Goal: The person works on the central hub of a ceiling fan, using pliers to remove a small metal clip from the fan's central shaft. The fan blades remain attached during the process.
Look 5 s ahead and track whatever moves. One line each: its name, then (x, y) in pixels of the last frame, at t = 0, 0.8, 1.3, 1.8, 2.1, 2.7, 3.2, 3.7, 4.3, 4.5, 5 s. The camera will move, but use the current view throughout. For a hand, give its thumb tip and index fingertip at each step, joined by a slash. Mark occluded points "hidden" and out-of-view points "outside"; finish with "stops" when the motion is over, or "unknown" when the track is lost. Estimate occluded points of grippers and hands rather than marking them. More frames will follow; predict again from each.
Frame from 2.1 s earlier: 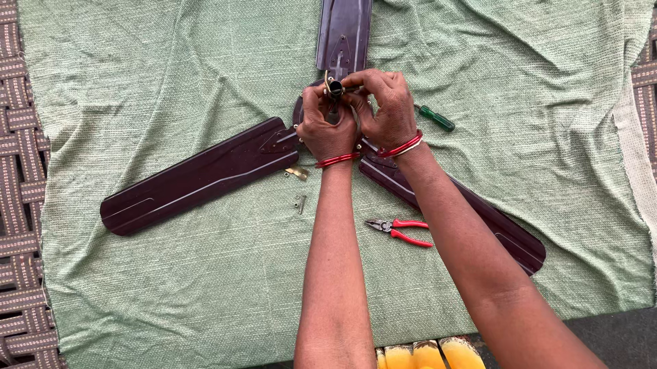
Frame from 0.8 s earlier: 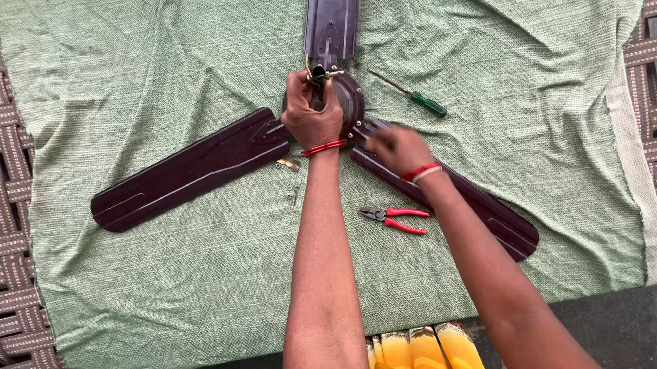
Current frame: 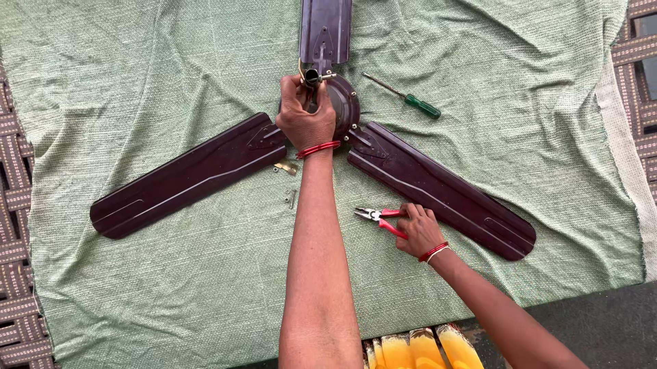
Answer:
red-handled pliers: (383, 218) (394, 145) (378, 118) (370, 96) (369, 99) (390, 103) (376, 111) (381, 123) (367, 97) (363, 93) (351, 88)
left hand: (322, 82)/(310, 80) (321, 82)/(302, 76) (323, 82)/(304, 73) (323, 82)/(304, 74) (321, 85)/(304, 73) (323, 83)/(304, 72) (345, 127)/(356, 117) (383, 125)/(388, 121) (371, 102)/(382, 101) (369, 98)/(380, 95) (357, 93)/(370, 88)
right hand: (400, 241)/(403, 231) (416, 175)/(413, 168) (400, 157)/(406, 148) (402, 137)/(403, 124) (403, 124)/(409, 114) (423, 122)/(416, 121) (403, 138)/(406, 129) (407, 126)/(405, 90) (405, 88)/(383, 74) (401, 80)/(381, 68) (385, 72)/(369, 63)

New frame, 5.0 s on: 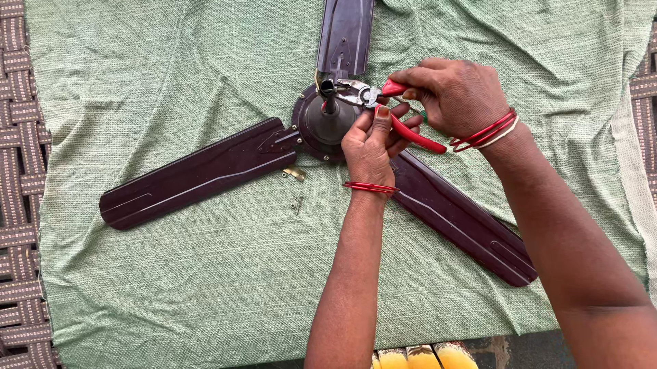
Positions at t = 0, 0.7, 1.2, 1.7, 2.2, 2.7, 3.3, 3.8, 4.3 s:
red-handled pliers: (384, 101) (379, 103) (373, 100) (376, 100) (380, 106) (377, 99) (382, 89) (393, 103) (409, 105)
left hand: (382, 106)/(394, 102) (376, 111)/(390, 98) (361, 117)/(371, 108) (339, 90)/(331, 66) (342, 94)/(334, 84) (341, 94)/(334, 86) (342, 97)/(337, 85) (349, 93)/(340, 84) (353, 96)/(340, 82)
right hand: (411, 87)/(396, 77) (384, 141)/(385, 79) (396, 138)/(383, 76) (402, 135)/(383, 79) (409, 140)/(389, 93) (408, 128)/(390, 90) (418, 110)/(391, 70) (425, 135)/(399, 84) (453, 131)/(422, 90)

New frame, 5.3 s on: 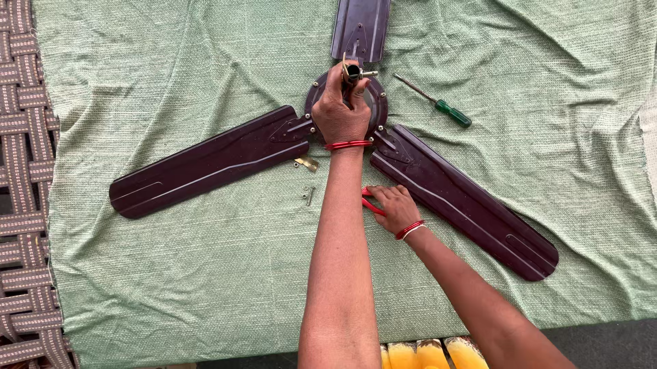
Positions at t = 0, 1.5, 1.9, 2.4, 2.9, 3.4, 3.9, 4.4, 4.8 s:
left hand: (368, 76)/(353, 63) (361, 78)/(354, 60) (373, 73)/(357, 59) (373, 74)/(356, 59) (372, 72)/(353, 58) (358, 74)/(349, 54) (357, 77)/(349, 57) stops
right hand: (375, 215)/(369, 188) (369, 76)/(367, 67) (440, 116)/(433, 112) (391, 161)/(389, 155) (397, 131)/(391, 126) (366, 66)/(359, 59) (370, 62)/(363, 64) (372, 68)/(363, 66) (378, 70)/(362, 66)

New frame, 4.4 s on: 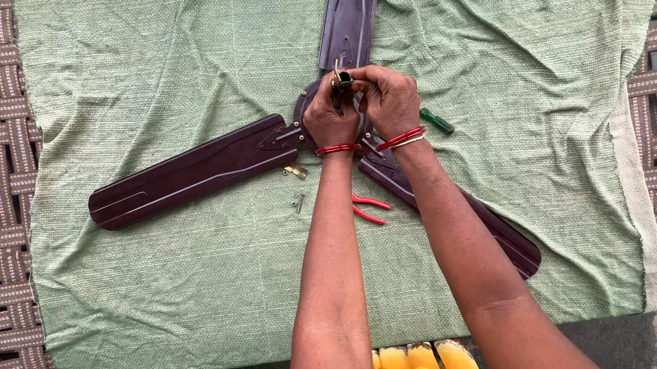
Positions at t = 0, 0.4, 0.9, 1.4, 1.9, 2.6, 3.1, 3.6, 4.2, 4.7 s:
red-handled pliers: (360, 206) (360, 206) (360, 206) (360, 206) (363, 213) (432, 163) (444, 119) (412, 96) (399, 87) (401, 87)
left hand: (344, 87)/(338, 68) (343, 89)/(339, 68) (348, 85)/(342, 68) (362, 81)/(342, 67) (360, 84)/(341, 70) stops
right hand: (359, 78)/(351, 76) (365, 80)/(349, 76) (366, 78)/(355, 75) (367, 202)/(371, 197) (367, 226)/(371, 219) (444, 189)/(440, 185) (454, 182)/(458, 157) (445, 154)/(456, 120) (440, 141)/(450, 108) (442, 130)/(431, 61)

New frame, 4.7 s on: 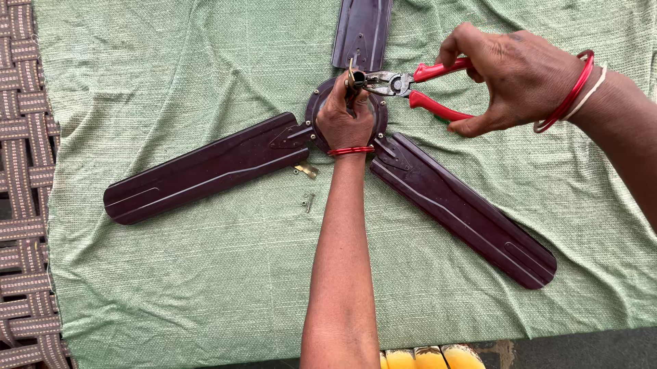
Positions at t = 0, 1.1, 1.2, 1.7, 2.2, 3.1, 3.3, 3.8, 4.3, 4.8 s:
red-handled pliers: (417, 86) (419, 92) (420, 91) (425, 85) (405, 92) (445, 113) (440, 105) (424, 89) (424, 86) (424, 78)
right hand: (456, 131)/(447, 61) (444, 98)/(418, 77) (435, 94)/(419, 80) (432, 93)/(432, 72) (408, 91)/(428, 86) (460, 127)/(446, 123) (459, 113)/(442, 110) (445, 92)/(439, 94) (446, 87)/(437, 91) (444, 85)/(458, 82)

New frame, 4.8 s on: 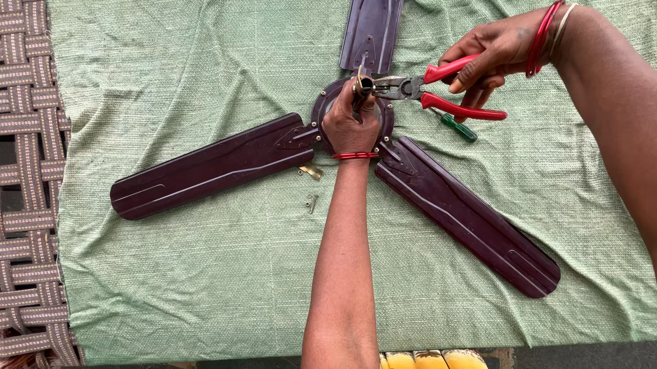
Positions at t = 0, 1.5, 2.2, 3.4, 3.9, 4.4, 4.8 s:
red-handled pliers: (428, 88) (422, 101) (423, 102) (425, 111) (422, 122) (433, 168) (378, 200)
left hand: (375, 88)/(366, 79) (370, 84)/(350, 74) (367, 85)/(350, 62) (369, 88)/(355, 64) (379, 88)/(360, 76) (382, 87)/(362, 79) (380, 85)/(360, 81)
right hand: (450, 93)/(464, 90) (440, 132)/(436, 111) (436, 114)/(436, 98) (420, 134)/(439, 103) (415, 144)/(426, 115) (434, 184)/(440, 171) (376, 211)/(379, 191)

